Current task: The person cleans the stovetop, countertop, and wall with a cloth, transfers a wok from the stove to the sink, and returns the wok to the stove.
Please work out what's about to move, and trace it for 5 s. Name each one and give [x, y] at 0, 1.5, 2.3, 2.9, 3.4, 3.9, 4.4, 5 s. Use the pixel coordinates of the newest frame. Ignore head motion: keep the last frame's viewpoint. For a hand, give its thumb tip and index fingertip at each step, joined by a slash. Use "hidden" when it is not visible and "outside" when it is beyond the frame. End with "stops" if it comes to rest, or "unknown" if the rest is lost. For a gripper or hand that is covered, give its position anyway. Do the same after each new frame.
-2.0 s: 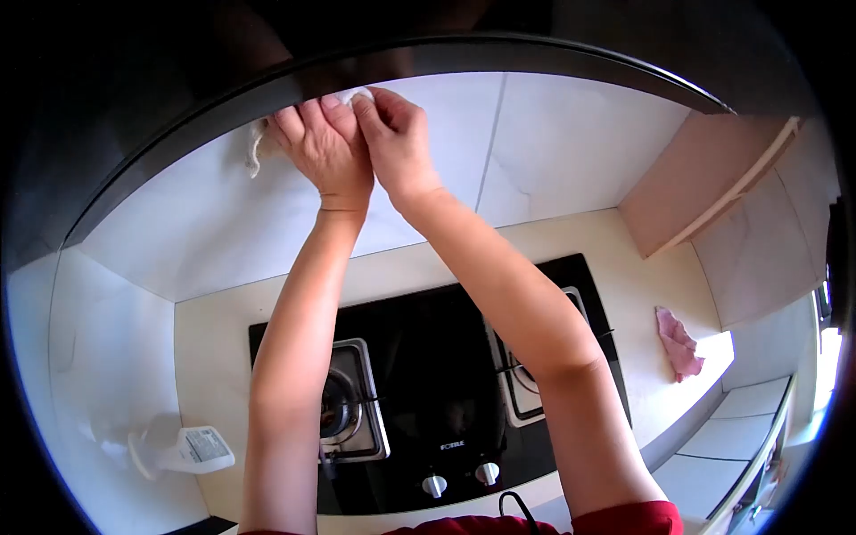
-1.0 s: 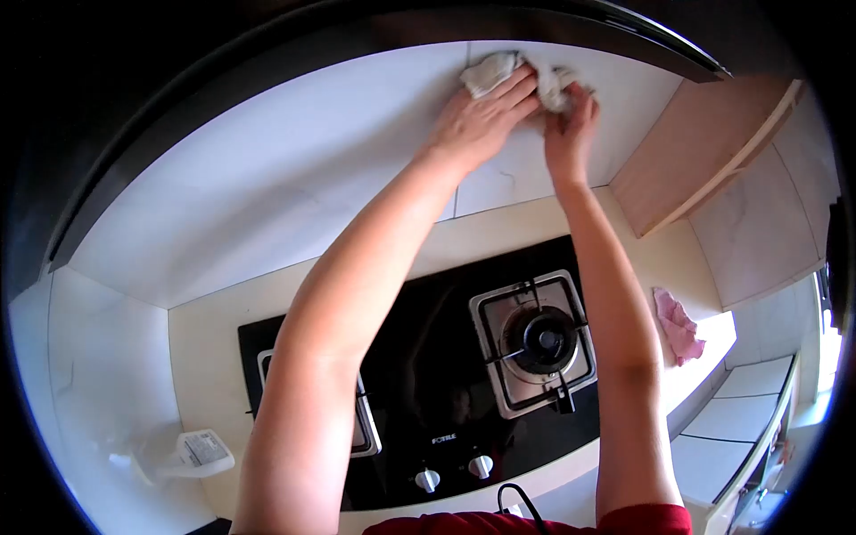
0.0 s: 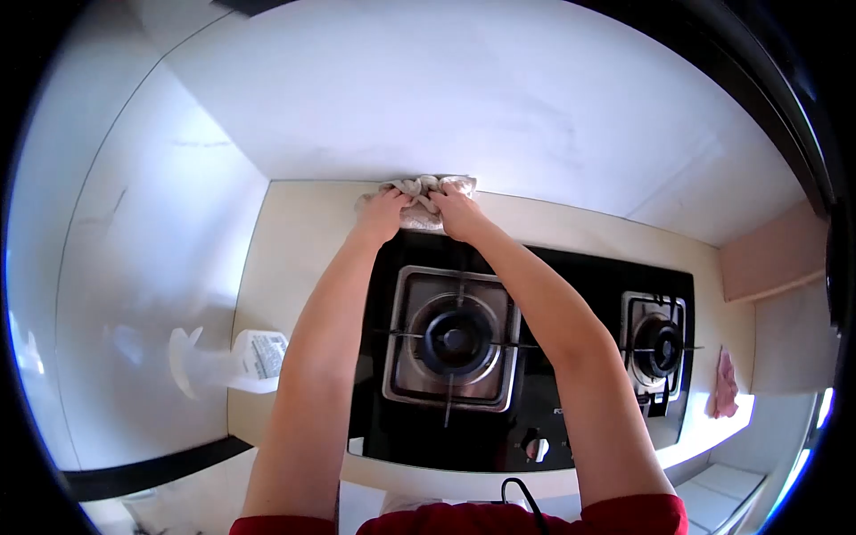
white cleaning cloth: [419, 201] [272, 206] [295, 223] [287, 302] [277, 298] stops
white spray bottle: [238, 361] [238, 361] [238, 361] [238, 361] [222, 364] [230, 314] [657, 203] [748, 241]
left hand: [396, 211]/[409, 199] [284, 213]/[277, 208] [329, 266]/[300, 251] [299, 413]/[285, 389] [218, 383]/[174, 344] [210, 358]/[173, 283] [695, 230]/[702, 184] [762, 250]/[770, 227]
right hand: [442, 214]/[429, 196] [290, 207]/[283, 204] [272, 213]/[272, 193] [260, 305]/[250, 300] [236, 413]/[216, 353] [224, 384]/[214, 320] [623, 223]/[642, 207] [739, 242]/[745, 234]

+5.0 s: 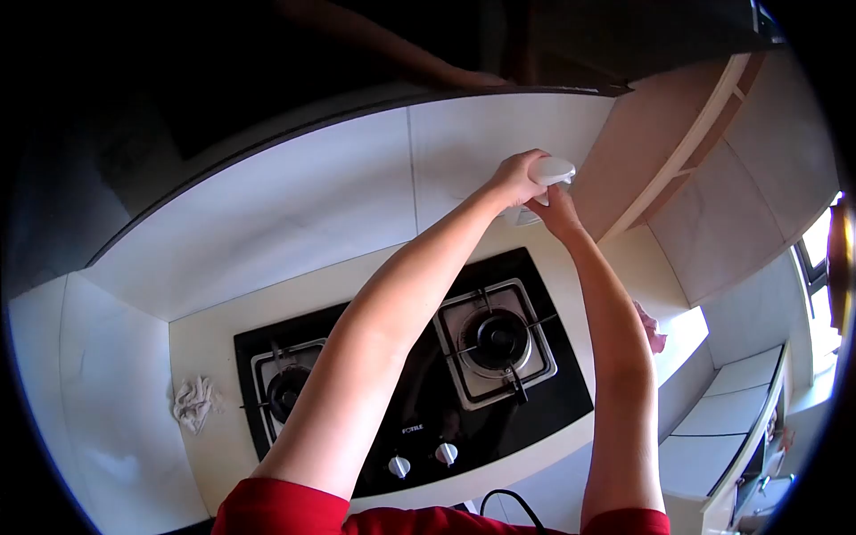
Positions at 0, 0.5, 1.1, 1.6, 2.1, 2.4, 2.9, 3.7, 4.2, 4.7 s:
white cleaning cloth: [194, 403] [194, 403] [194, 403] [197, 399] [203, 419] [181, 346] [223, 332] [234, 446] [228, 466] [226, 486]
white spray bottle: [542, 187] [564, 198] stops
left hand: [545, 189]/[549, 159] [580, 182]/[580, 157] [349, 280]/[350, 252] [185, 407]/[182, 401] [203, 433]/[190, 415] [179, 352]/[170, 338] [221, 350]/[215, 330] [243, 471]/[234, 454] [234, 484]/[232, 469] [220, 498]/[214, 488]
right hand: [521, 197]/[535, 183] [555, 198]/[564, 184] [546, 250]/[548, 250] [193, 389]/[190, 386] [209, 440]/[197, 424] [187, 358]/[176, 344] [227, 356]/[223, 336] [249, 489]/[240, 462] [254, 495]/[238, 480] [237, 509]/[224, 500]

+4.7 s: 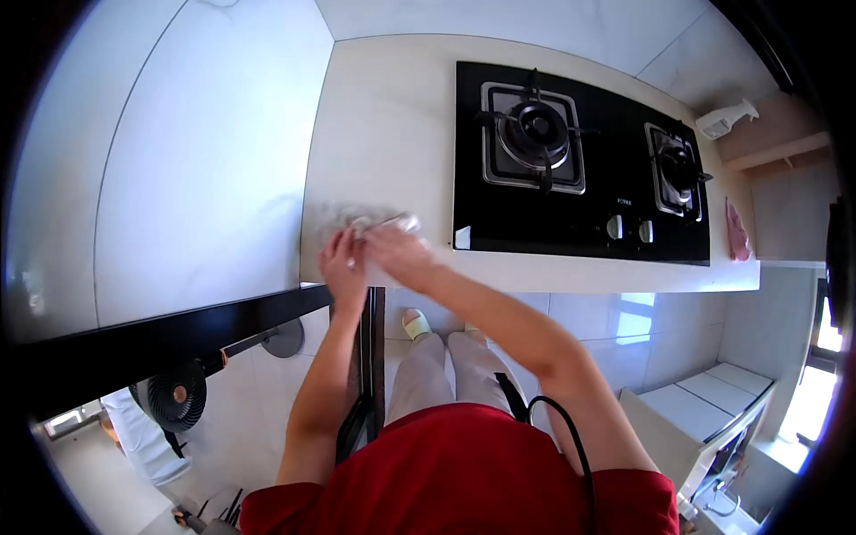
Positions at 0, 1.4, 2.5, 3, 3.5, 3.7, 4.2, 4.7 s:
white cleaning cloth: [374, 227] [599, 252] [291, 215] [287, 178] [282, 304] [292, 279] [314, 245] [301, 263]
left hand: [359, 244]/[353, 228] [582, 292]/[597, 270] [337, 254]/[311, 238] [334, 219]/[319, 200] [342, 305]/[322, 297] [328, 297]/[316, 283] [377, 246]/[347, 226] [351, 306]/[337, 292]
right hand: [385, 261]/[370, 245] [617, 290]/[609, 280] [320, 224]/[309, 217] [311, 200]/[314, 184] [308, 288]/[298, 278] [310, 296]/[300, 290] [356, 215]/[352, 207] [318, 287]/[305, 281]

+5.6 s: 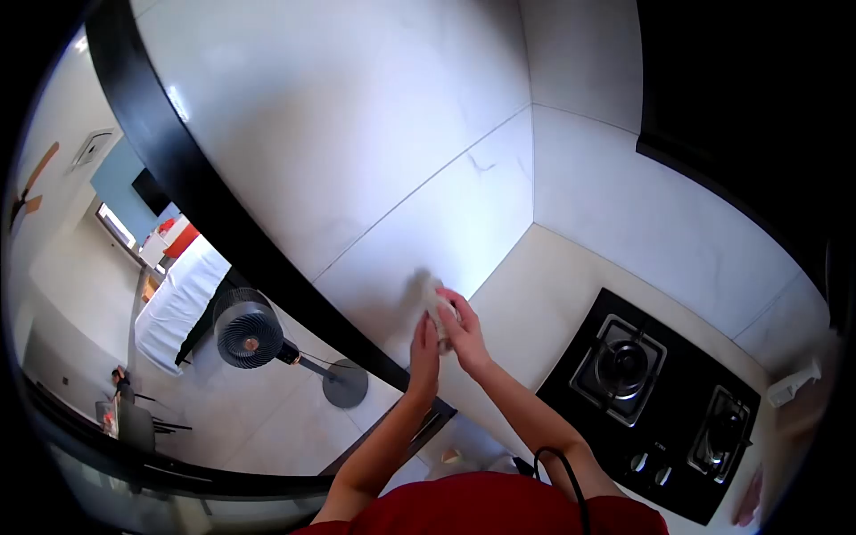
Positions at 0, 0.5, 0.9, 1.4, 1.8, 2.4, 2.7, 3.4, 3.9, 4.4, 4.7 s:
white cleaning cloth: [435, 305] [387, 163] [467, 265] [426, 26] [489, 151] outside outside [294, 120] hidden hidden [293, 51]
left hand: [426, 323]/[430, 312] [377, 212]/[368, 179] [451, 280]/[454, 262] [384, 51]/[392, 15] [467, 181]/[476, 150] outside [146, 23]/outside [271, 200]/[265, 154] unknown
right hand: [438, 308]/[436, 290] [373, 211]/[382, 174] [447, 282]/[455, 260] [383, 48]/[397, 10] [454, 175]/[473, 149] outside [159, 1]/outside [290, 177]/[276, 136] unknown

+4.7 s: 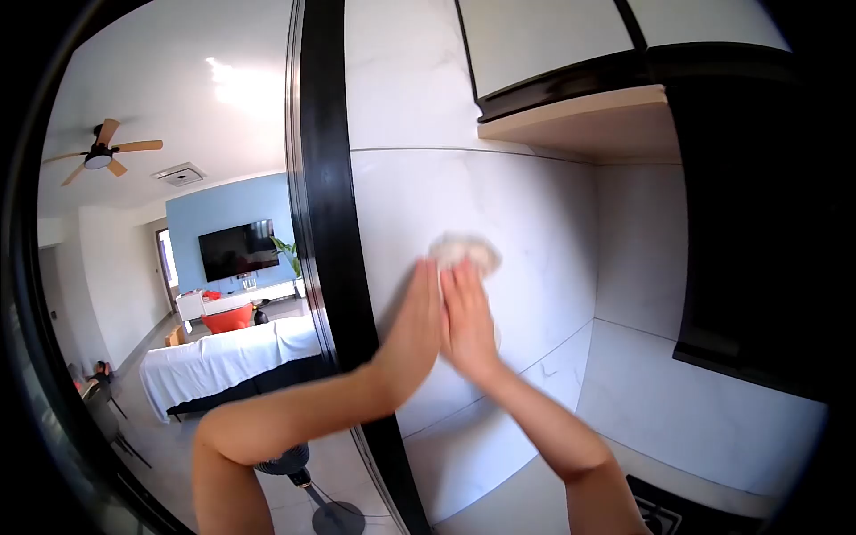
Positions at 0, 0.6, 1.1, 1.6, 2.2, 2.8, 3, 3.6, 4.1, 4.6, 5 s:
white cleaning cloth: [464, 265] [383, 97] [408, 56] [434, 43] [428, 33] [448, 139] [474, 234] [520, 171] [531, 243] [584, 174] [592, 248]
left hand: [422, 328]/[430, 289] [362, 141]/[358, 92] [384, 109]/[372, 89] [386, 34]/[382, 21] [361, 41]/[365, 25] [420, 196]/[426, 170] [436, 303]/[436, 276] [500, 199]/[512, 169] [516, 267]/[521, 233] [581, 195]/[583, 173] [597, 219]/[594, 200]
right hand: [444, 305]/[447, 272] [376, 114]/[374, 79] [397, 81]/[399, 53] outside outside [444, 163]/[459, 128] [447, 273]/[462, 234] [503, 180]/[507, 149] [506, 243]/[519, 213] [552, 182]/[563, 160] [579, 206]/[589, 185]

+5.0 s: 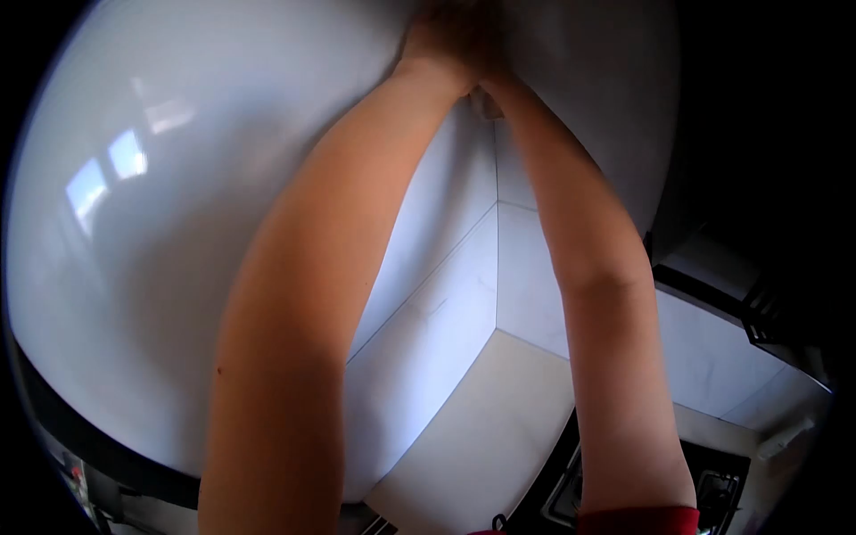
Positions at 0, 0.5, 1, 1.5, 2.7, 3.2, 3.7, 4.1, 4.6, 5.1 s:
white cleaning cloth: [481, 94] [495, 275] [483, 285] [499, 151] [430, 451] [429, 297] [482, 368] [496, 298] [480, 373] [498, 350]
left hand: [485, 41]/[478, 12] [482, 306]/[484, 277] [466, 333]/[469, 304] [483, 215]/[493, 185] [421, 472]/[425, 456] [460, 333]/[470, 305] [483, 381]/[485, 365] [499, 319]/[503, 300] [478, 377]/[484, 363] [489, 354]/[492, 340]
right hand: [448, 25]/outside [482, 282]/[479, 265] [469, 305]/[472, 283] [500, 184]/[499, 161] [434, 450]/[435, 439] [421, 350]/[433, 301] [450, 372]/[457, 356] [455, 322]/[456, 302] [462, 378]/[460, 370] [473, 349]/[472, 339]

